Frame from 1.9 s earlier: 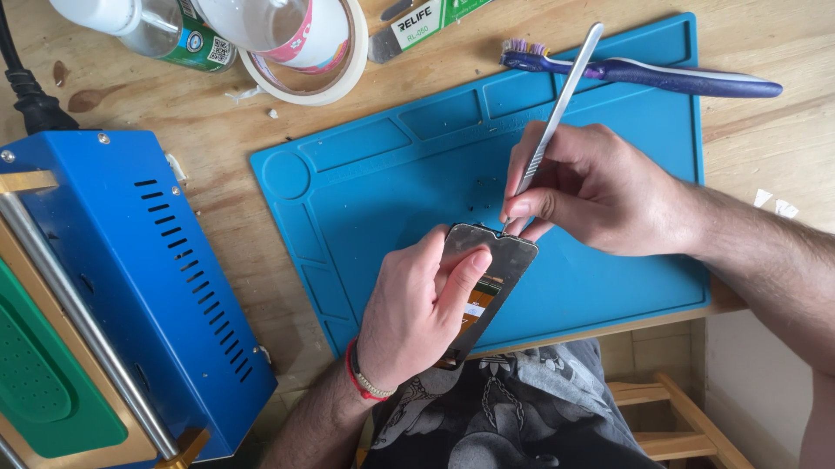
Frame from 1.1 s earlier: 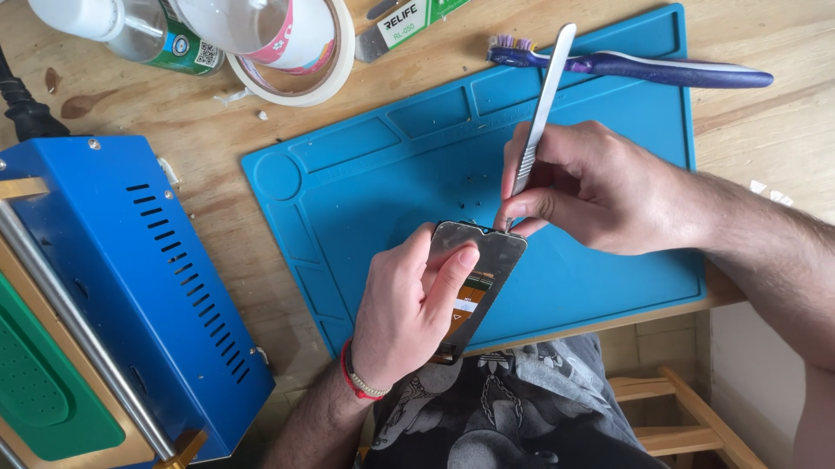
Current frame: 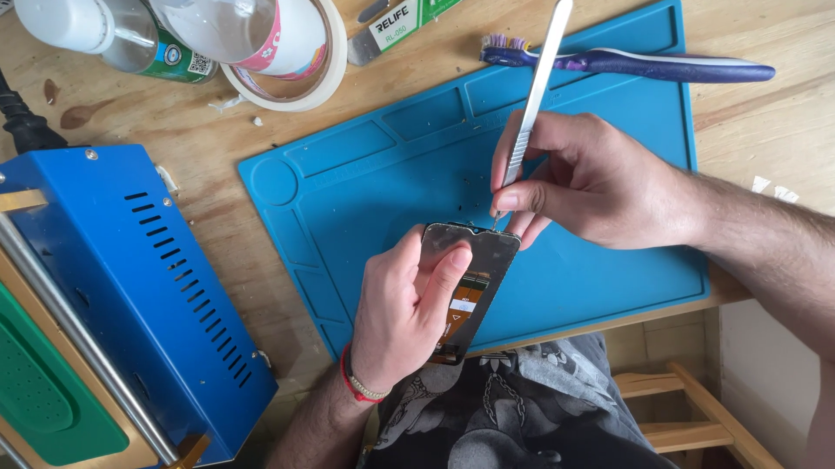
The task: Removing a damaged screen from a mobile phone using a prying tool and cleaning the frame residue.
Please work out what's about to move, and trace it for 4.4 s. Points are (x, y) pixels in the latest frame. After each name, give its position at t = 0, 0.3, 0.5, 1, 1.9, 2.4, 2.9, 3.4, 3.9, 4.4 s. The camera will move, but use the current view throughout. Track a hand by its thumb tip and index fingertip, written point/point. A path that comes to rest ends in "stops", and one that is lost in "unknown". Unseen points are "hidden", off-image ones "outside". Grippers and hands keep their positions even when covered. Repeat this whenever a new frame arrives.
metal scalpel: (531, 112) (534, 120) (533, 121) (544, 113) (534, 128) (536, 115) (538, 115) (525, 145) (542, 112) (534, 115)
left hand: (465, 254)/(452, 263) (466, 254)/(459, 261) (466, 255)/(461, 259) (467, 256)/(451, 269) (471, 259)/(454, 273) (471, 258)/(453, 271) (466, 254)/(457, 261) (438, 243)/(435, 258) (456, 252)/(450, 258) (458, 253)/(444, 267)
right hand: (499, 207)/(499, 189) (507, 213)/(508, 202) (510, 212)/(511, 202) (509, 209)/(513, 199) (515, 213)/(513, 205) (514, 204)/(515, 194) (509, 206)/(508, 192) (524, 218)/(528, 220) (504, 204)/(504, 192) (508, 210)/(511, 199)

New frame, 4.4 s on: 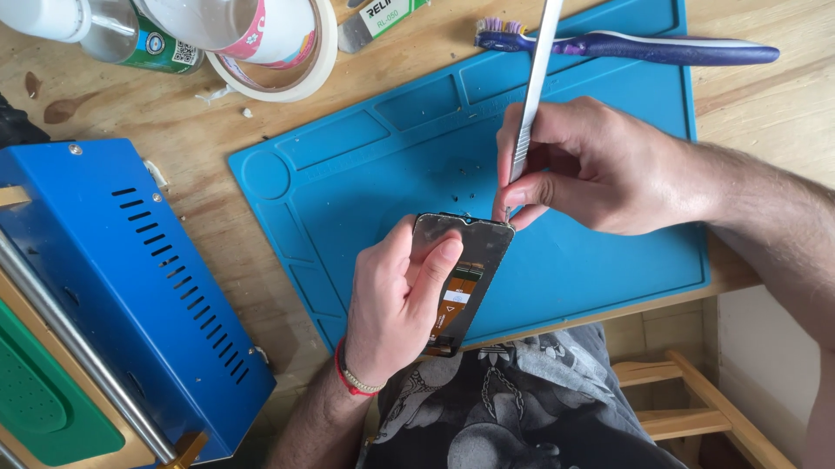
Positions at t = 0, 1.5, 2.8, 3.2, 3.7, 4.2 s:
phone screen with orange flex cable: (453, 280) (450, 282) (448, 283) (436, 278) (448, 289) (446, 302)
metal scalpel: (531, 102) (531, 105) (540, 105) (545, 103) (552, 117) (542, 112)
left hand: (454, 245)/(440, 259) (452, 245)/(447, 253) (450, 247)/(446, 250) (422, 236)/(428, 236) (452, 255)/(453, 261) (484, 266)/(485, 250)
right hand: (505, 200)/(508, 188) (507, 195)/(507, 184) (507, 199)/(510, 193) (519, 198)/(519, 191) (515, 226)/(504, 212) (493, 212)/(489, 202)

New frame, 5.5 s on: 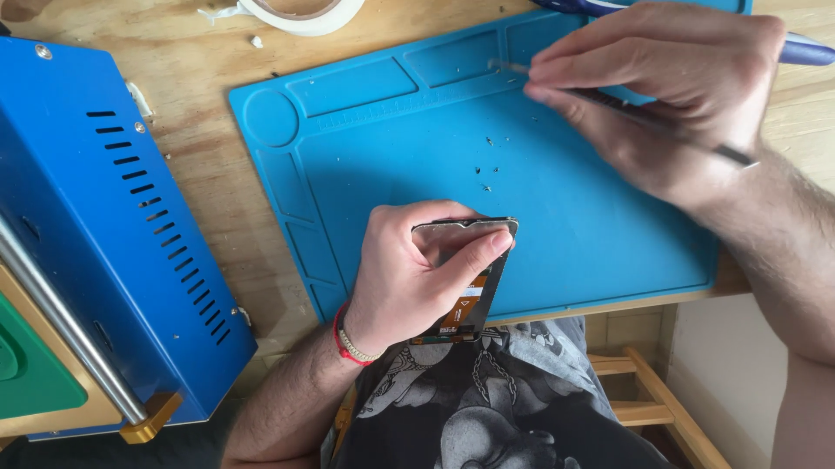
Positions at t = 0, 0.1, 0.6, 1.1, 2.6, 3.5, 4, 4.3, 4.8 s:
metal scalpel: (620, 107) (586, 107) (626, 160) (657, 53) (608, 104) (605, 108) (607, 107) (610, 109) (599, 109)
right hand: (528, 86)/(538, 81) (515, 81)/(525, 79) (535, 143)/(537, 142) (545, 30)/(567, 50) (519, 203)/(531, 179) (528, 193)/(542, 169) (523, 198)/(532, 177) stops

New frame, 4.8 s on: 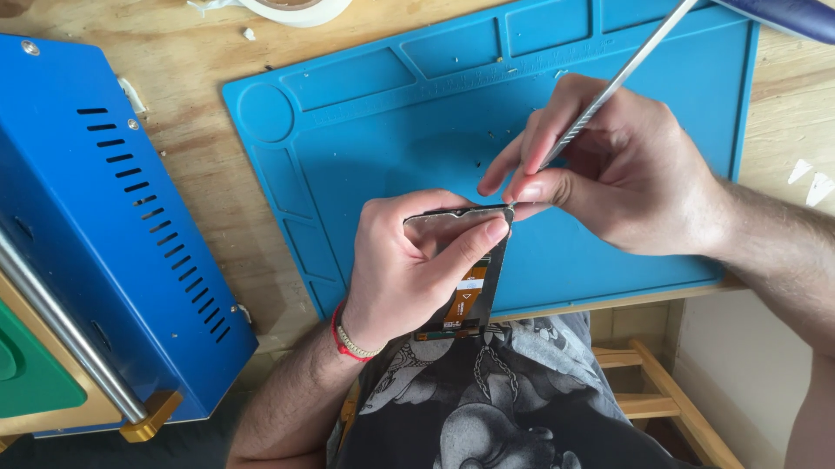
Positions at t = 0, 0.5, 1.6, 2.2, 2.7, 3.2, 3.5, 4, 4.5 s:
phone screen with orange flex cable: (457, 274) (456, 274) (457, 272) (459, 269) (443, 284) stops
metal scalpel: (604, 95) (598, 97) (609, 96) (614, 92) (645, 93) (617, 132) (619, 130) (576, 134) (560, 127)
left hand: (504, 228)/(495, 227) (503, 232)/(484, 238) (499, 226)/(491, 226) (499, 224)/(484, 220) (488, 239)/(484, 234) (500, 251)/(490, 268) (501, 250)/(489, 270) (504, 250)/(484, 271) (501, 239)/(465, 262)
right hand: (517, 190)/(536, 170) (521, 187)/(540, 164) (523, 188)/(546, 167) (521, 179)/(545, 158) (557, 169)/(544, 167) (532, 210)/(530, 204) (532, 229)/(525, 221) (525, 222)/(527, 215) (525, 206)/(525, 193)

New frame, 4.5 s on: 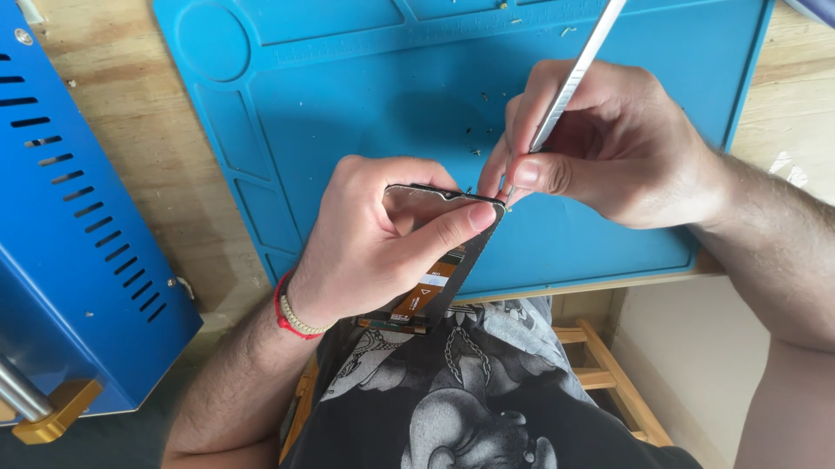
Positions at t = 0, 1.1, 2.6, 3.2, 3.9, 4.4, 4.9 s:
phone screen with orange flex cable: (423, 264) (423, 252) (435, 251) stops
metal scalpel: (569, 86) (555, 120) (638, 60) (688, 45) (689, 18) (705, 11) (702, 6)
thin strand of adhesive: (508, 211) (472, 178) (522, 155) (544, 130) (598, 52) (567, 20) hidden
left hand: (490, 213)/(447, 237) (447, 164)/(410, 204) (477, 193)/(441, 193) (461, 180)/(429, 195) (465, 183)/(432, 194) (469, 186)/(448, 193) (464, 184)/(443, 185)
right hand: (521, 177)/(520, 162) (492, 205)/(488, 197) (547, 132)/(569, 131) (621, 80)/(618, 88) (609, 39)/(592, 45) (616, 44)/(564, 11) (623, 46)/(611, 23)

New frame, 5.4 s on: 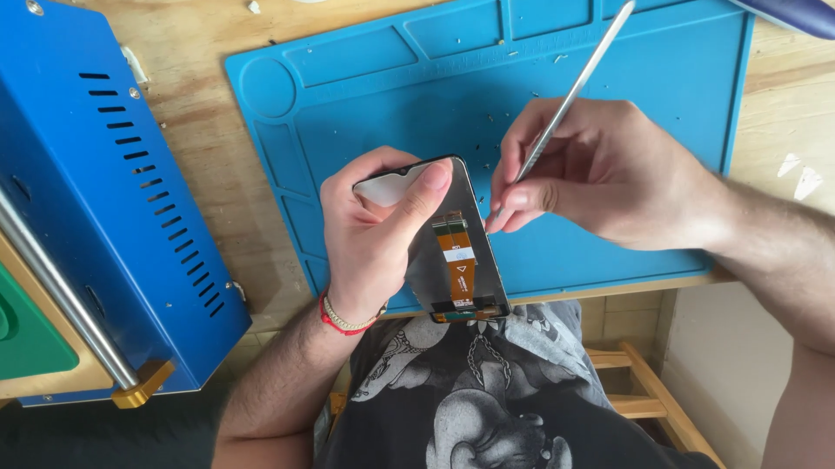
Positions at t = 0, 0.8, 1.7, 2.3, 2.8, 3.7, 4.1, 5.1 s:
metal scalpel: (564, 109) (601, 104) (569, 130) (595, 117) (591, 119) (578, 130) (595, 124) (592, 122)
left hand: (445, 170)/(436, 187) (428, 166)/(421, 184) (390, 157)/(381, 183) (411, 164)/(401, 188) (419, 170)/(402, 185) (413, 158)/(406, 182) (410, 154)/(400, 184) (407, 153)/(397, 181)
right hand: (508, 202)/(506, 183) (510, 190)/(519, 168) (498, 216)/(505, 201) (506, 213)/(506, 204) (505, 213)/(503, 208) (503, 210)/(501, 220) (512, 204)/(510, 199) (510, 207)/(508, 205)

